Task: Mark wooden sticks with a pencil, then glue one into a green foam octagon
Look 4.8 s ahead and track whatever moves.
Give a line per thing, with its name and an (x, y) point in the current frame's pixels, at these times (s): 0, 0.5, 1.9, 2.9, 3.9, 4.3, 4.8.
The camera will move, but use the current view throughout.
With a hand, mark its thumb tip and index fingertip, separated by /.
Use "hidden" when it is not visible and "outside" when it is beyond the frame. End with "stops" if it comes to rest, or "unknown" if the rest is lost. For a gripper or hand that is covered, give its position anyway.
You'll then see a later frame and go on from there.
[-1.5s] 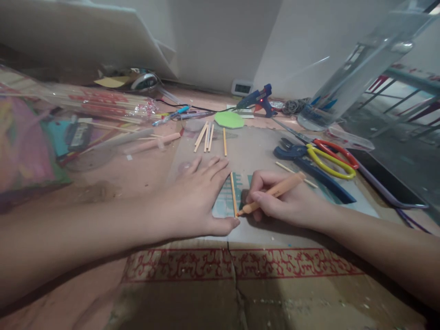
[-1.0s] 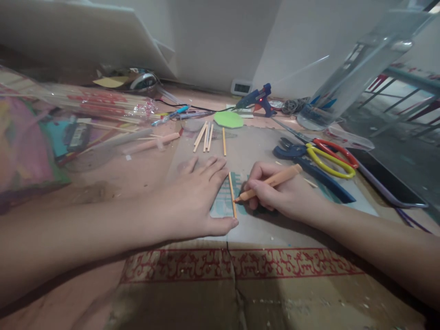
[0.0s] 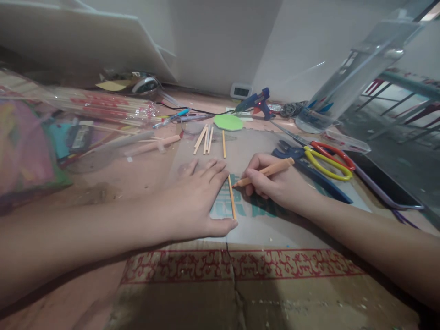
left hand: (235, 222)/(228, 173) (234, 222)/(230, 173) (235, 229)/(231, 172) (235, 227)/(235, 195) (235, 226)/(240, 193) (235, 226)/(239, 194) (234, 225)/(243, 191)
right hand: (241, 172)/(249, 180) (241, 170)/(249, 178) (240, 164)/(248, 173) (242, 164)/(248, 173) (244, 166)/(253, 176) (244, 163)/(251, 172) (245, 162)/(251, 172)

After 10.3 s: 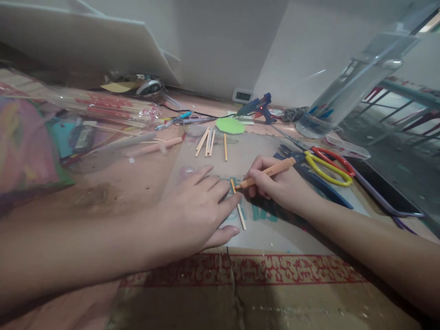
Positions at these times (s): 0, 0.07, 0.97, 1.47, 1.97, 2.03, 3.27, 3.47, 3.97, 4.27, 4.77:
right hand: (244, 171)/(251, 183) (244, 171)/(251, 182) (250, 164)/(255, 174) (243, 163)/(248, 172) (244, 165)/(251, 176) (244, 167)/(252, 178) (245, 170)/(252, 181) (243, 167)/(250, 177) (244, 170)/(253, 180) (244, 173)/(253, 183) (243, 166)/(248, 175)

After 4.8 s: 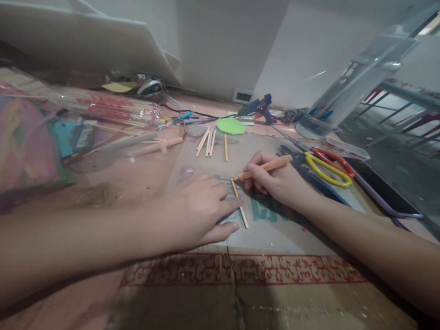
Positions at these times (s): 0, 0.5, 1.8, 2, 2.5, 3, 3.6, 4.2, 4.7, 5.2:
orange marker pen: (263, 169) (263, 170) (266, 174) (267, 177) (267, 178) (267, 177) (264, 173) (263, 173) (264, 175) (264, 177)
left hand: (234, 226)/(238, 208) (236, 226)/(237, 209) (233, 214)/(236, 208) stops
right hand: (243, 166)/(249, 175) (243, 167)/(250, 177) (244, 172)/(251, 181) (245, 176)/(254, 186) (244, 176)/(254, 186) (244, 175)/(252, 185) (244, 170)/(250, 179) (243, 171)/(248, 180) (243, 172)/(249, 181) (244, 176)/(251, 185)

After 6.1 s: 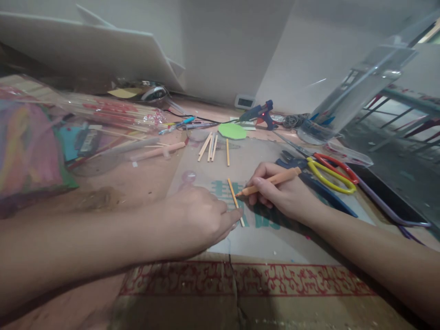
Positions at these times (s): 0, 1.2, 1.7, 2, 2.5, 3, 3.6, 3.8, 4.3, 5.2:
left hand: (228, 224)/(231, 217) (227, 224)/(230, 219) (228, 223)/(228, 219) (229, 223)/(229, 219) (227, 223)/(230, 218) (235, 226)/(229, 195) (238, 223)/(234, 180) (237, 222)/(234, 174) (237, 220)/(238, 174) (237, 220)/(236, 178)
right hand: (246, 180)/(253, 189) (244, 176)/(250, 184) (242, 176)/(248, 185) (243, 179)/(251, 188) (244, 186)/(253, 195) (243, 185)/(253, 193) (243, 183)/(252, 193) (245, 182)/(253, 192) (243, 182)/(252, 190) (245, 187)/(255, 198)

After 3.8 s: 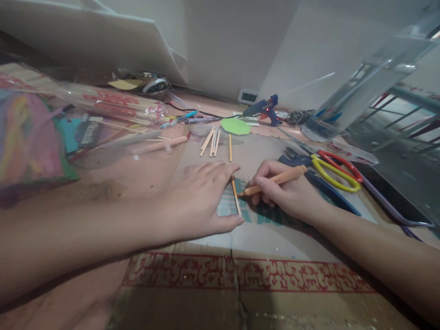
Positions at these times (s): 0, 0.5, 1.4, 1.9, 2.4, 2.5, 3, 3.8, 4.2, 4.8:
orange marker pen: (273, 182) (271, 181) (271, 186) (271, 183) (271, 187) (272, 192) (272, 190) (271, 189) stops
right hand: (248, 178)/(256, 189) (247, 178)/(255, 186) (249, 183)/(258, 195) (249, 181)/(256, 191) (247, 185)/(257, 196) (247, 188)/(258, 198) (247, 190)/(258, 199) (248, 187)/(257, 198) (247, 181)/(254, 193) (248, 183)/(252, 192)

